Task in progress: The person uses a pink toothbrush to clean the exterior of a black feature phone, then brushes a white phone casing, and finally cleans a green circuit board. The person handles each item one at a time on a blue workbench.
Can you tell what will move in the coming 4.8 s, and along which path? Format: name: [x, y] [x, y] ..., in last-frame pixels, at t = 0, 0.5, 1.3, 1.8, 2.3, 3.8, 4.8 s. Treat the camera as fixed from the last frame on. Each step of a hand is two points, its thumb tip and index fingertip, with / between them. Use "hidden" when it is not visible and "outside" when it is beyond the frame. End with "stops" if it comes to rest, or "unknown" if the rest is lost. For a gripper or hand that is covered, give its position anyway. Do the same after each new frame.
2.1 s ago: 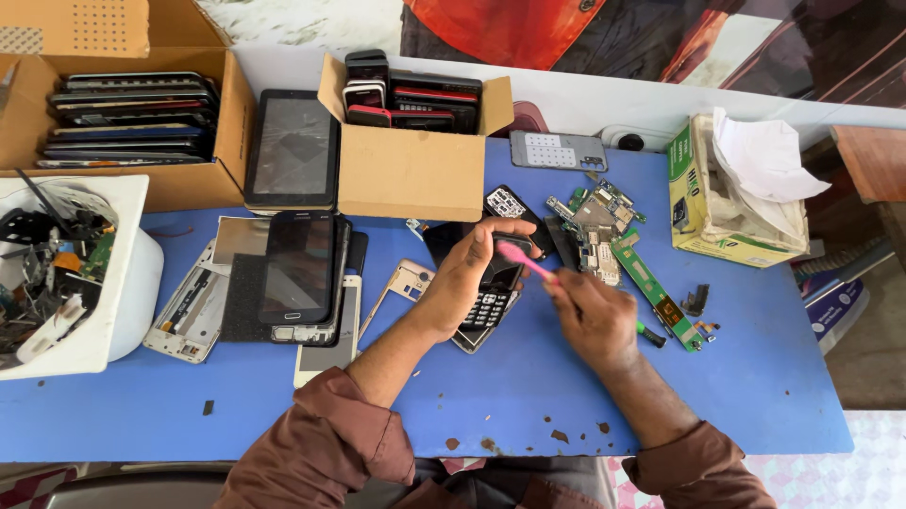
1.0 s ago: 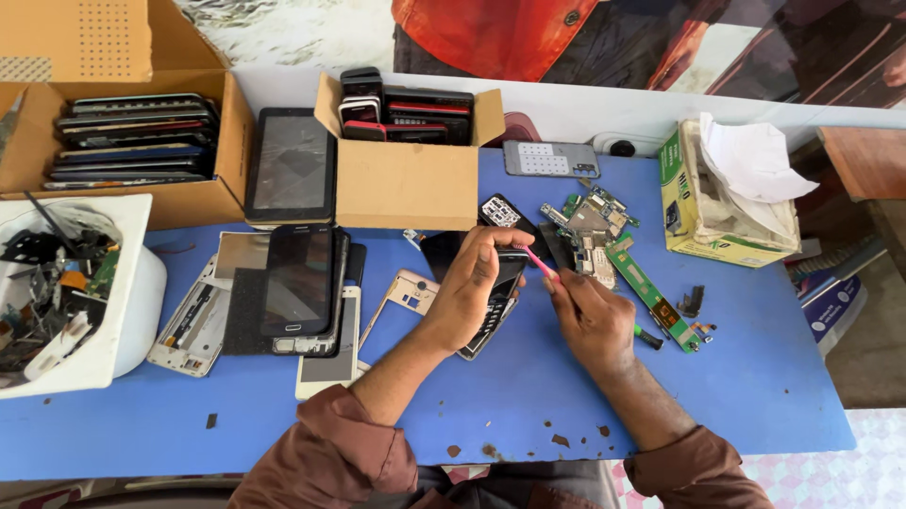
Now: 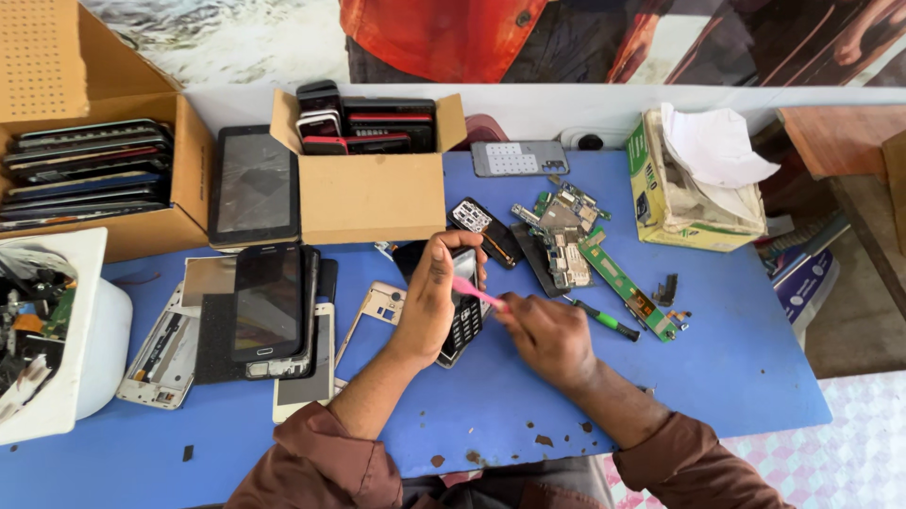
pink toothbrush: [488, 298] [490, 297] [487, 295] [501, 321] [500, 328] [478, 305] [711, 298]
black feature phone: [464, 310] [469, 302] [434, 283] [428, 288] [434, 291] [327, 309] [350, 319]
left hand: [434, 245]/[477, 243] [440, 250]/[477, 234] [369, 230]/[426, 220] [368, 237]/[418, 222] [374, 237]/[422, 229] [393, 344]/[337, 292] [453, 349]/[419, 309]
right hand: [501, 303]/[508, 294] [510, 306]/[513, 295] [525, 324]/[507, 292] [527, 353]/[510, 325] [528, 364]/[508, 337] [508, 335]/[498, 311] [693, 325]/[710, 314]

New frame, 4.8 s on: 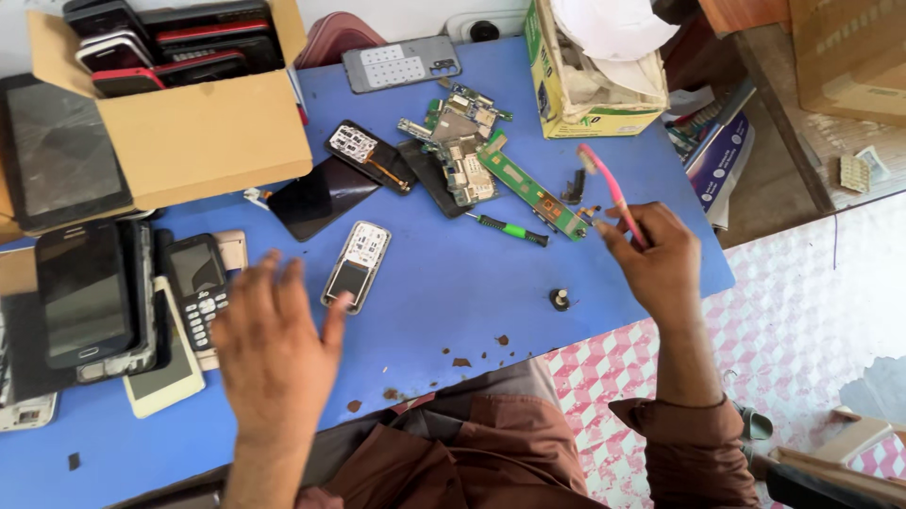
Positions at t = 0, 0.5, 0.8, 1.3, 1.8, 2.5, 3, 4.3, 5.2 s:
pink toothbrush: [616, 195] [554, 217] [588, 190] [603, 165] [628, 169] [573, 259] [520, 231] [502, 189] [483, 162]
white phone casing: [357, 266] [335, 266] [331, 264] [335, 259] [335, 260] [322, 263] [317, 268] [312, 270] [304, 272]
long green circuit board: [531, 188] [520, 180] [544, 163] stops
green and black screwdriver: [511, 229] [511, 229] [511, 229] [511, 229] [511, 229] [511, 229] [517, 237] hidden [557, 230]
black phone back cover: [432, 180] [432, 180] [432, 180] [432, 180] [432, 180] [432, 180] [432, 180] [432, 180] [444, 161]
small round black part with white tip: [561, 298] [561, 298] [561, 298] [561, 298] [561, 298] [571, 269] hidden hidden hidden
left hand: [344, 300]/[292, 264] [337, 305]/[306, 276] [331, 306]/[303, 281] [336, 302]/[308, 277] [336, 304]/[307, 280] [326, 302]/[294, 282] [321, 306]/[283, 287] [319, 327]/[279, 303] [294, 328]/[280, 306]
right hand: [600, 227]/[616, 213] [570, 228]/[572, 215] [591, 206]/[596, 211] [594, 194]/[592, 210] [613, 196]/[618, 200] [574, 278]/[581, 255] [532, 252]/[544, 239] [499, 220]/[509, 205] [484, 187]/[497, 189]

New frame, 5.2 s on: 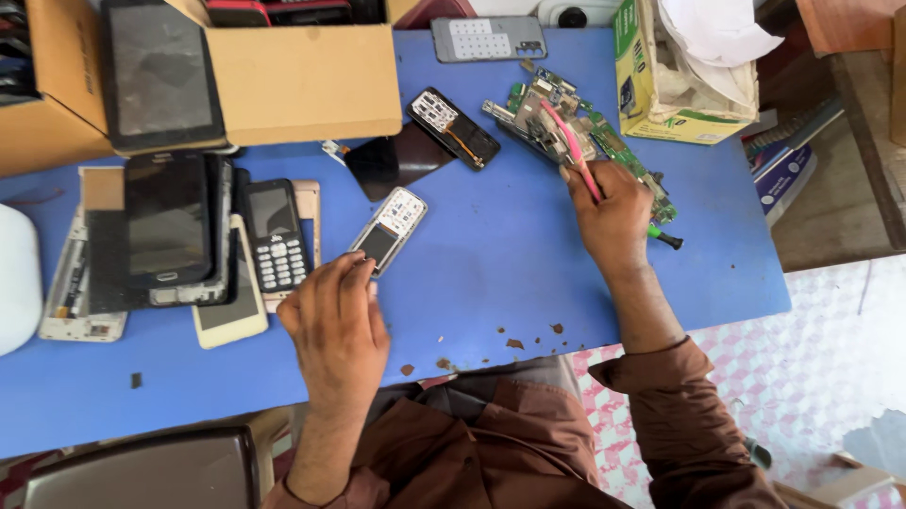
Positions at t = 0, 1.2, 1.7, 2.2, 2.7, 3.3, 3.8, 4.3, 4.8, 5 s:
pink toothbrush: [573, 148] [557, 229] [538, 182] [580, 215] [559, 240] [555, 239] [559, 225] [588, 242] [591, 240] [579, 285]
left hand: [374, 283]/[366, 259] [498, 212]/[509, 182] [494, 201]/[510, 169] [482, 244]/[501, 214] [495, 246]/[492, 241] [493, 228]/[503, 222] [485, 232]/[489, 230] [508, 228]/[508, 223] [402, 310]/[388, 290] [344, 362]/[296, 346]
right hand: [571, 173]/[583, 177] [562, 266]/[547, 208] [551, 216]/[534, 170] [575, 240]/[554, 200] [569, 265]/[559, 220] [565, 261]/[554, 220] [566, 251]/[552, 207] [581, 261]/[566, 226] [567, 282]/[578, 259] [538, 309]/[539, 283]

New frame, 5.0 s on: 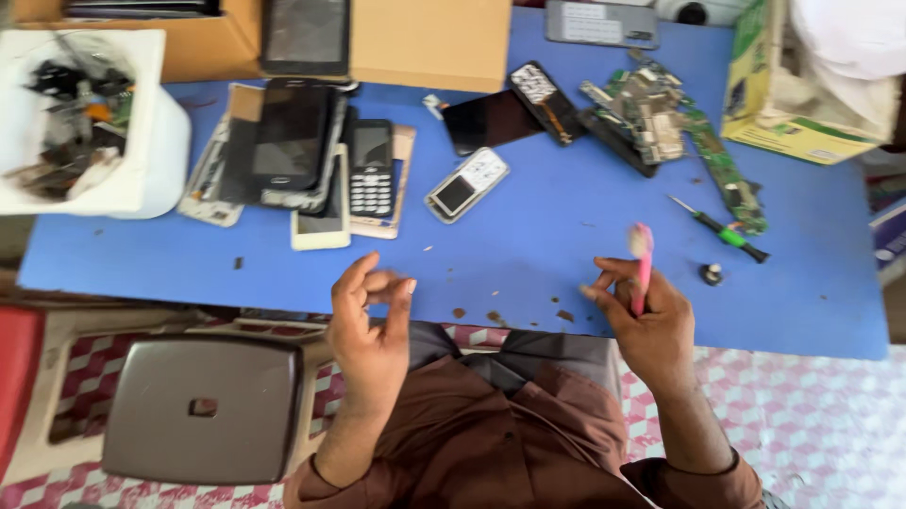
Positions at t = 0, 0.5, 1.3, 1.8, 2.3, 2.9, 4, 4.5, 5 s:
pink toothbrush: [643, 274] [665, 245] [718, 265] [730, 267] [760, 258] [791, 258] [768, 254] [740, 252] [725, 253]
white phone casing: [466, 185] [466, 185] [456, 203] [482, 206] [482, 206] [482, 206] [482, 206] [454, 225] [461, 223]
left hand: [408, 283]/[373, 255] [591, 398]/[573, 276] [457, 221]/[437, 184] [469, 153]/[457, 153] [453, 150]/[452, 152] [505, 172]/[494, 169] [490, 241]/[465, 176] [437, 254]/[426, 188] [440, 243]/[441, 187]
right hand: [594, 288]/[601, 264] [586, 269]/[591, 211] [651, 252]/[637, 235] [669, 233]/[658, 221] [696, 229]/[686, 216] [717, 230]/[705, 217] [705, 236]/[693, 221] [703, 237]/[679, 221] [686, 235]/[658, 230]

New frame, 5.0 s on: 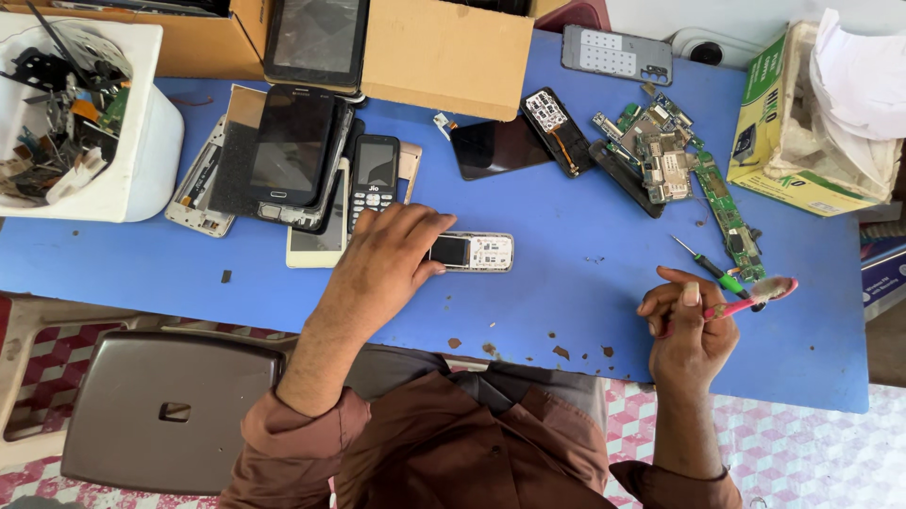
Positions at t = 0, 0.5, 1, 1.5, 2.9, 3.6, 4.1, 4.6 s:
left hand: [443, 273]/[449, 216] [454, 285]/[451, 248] [444, 277]/[449, 255] [445, 281]/[435, 249] [397, 246]/[383, 249] [520, 195]/[542, 168] [572, 120]/[580, 112] [556, 130]/[565, 115]

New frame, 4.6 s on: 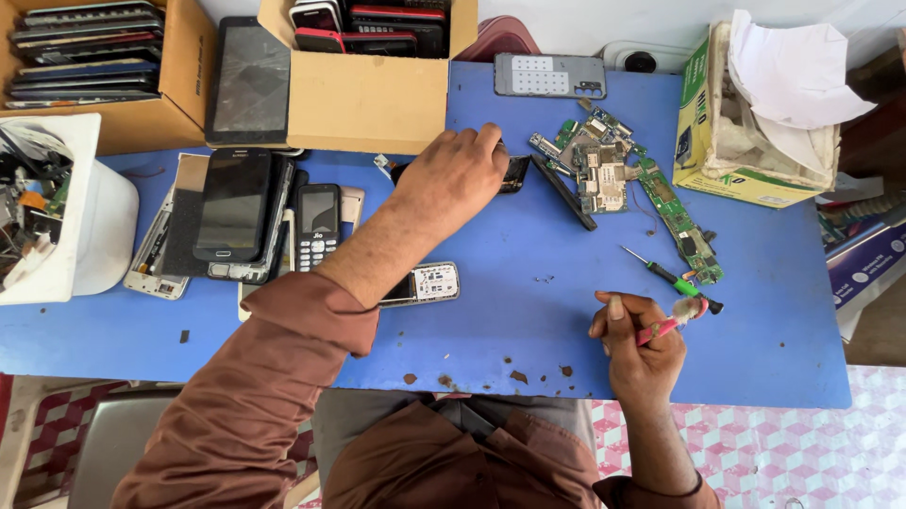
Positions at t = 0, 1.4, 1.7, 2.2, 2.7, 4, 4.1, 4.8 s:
pink toothbrush: [667, 325] [662, 325] [659, 329] [659, 329] [664, 327] [661, 333] [661, 334] [688, 332]
black phone chassis with exposed keypad contacts: [495, 170] [376, 184] hidden hidden hidden [369, 199] stops
black display panel: [402, 174] [402, 174] [402, 174] [458, 170] [456, 164] [457, 168] stops
left hand: [478, 171]/[484, 156] [370, 189]/[349, 181] [427, 212]/[406, 171] [426, 217]/[413, 181] [428, 186]/[417, 183] [427, 212]/[429, 212] [420, 209]/[425, 208] [522, 217]/[529, 190]
right hand: [615, 303]/[602, 299] [610, 304]/[596, 301] [611, 305]/[596, 301] [611, 307]/[597, 301] [615, 304]/[598, 301] [613, 307]/[600, 302] [614, 307]/[600, 303] [637, 306]/[621, 297]

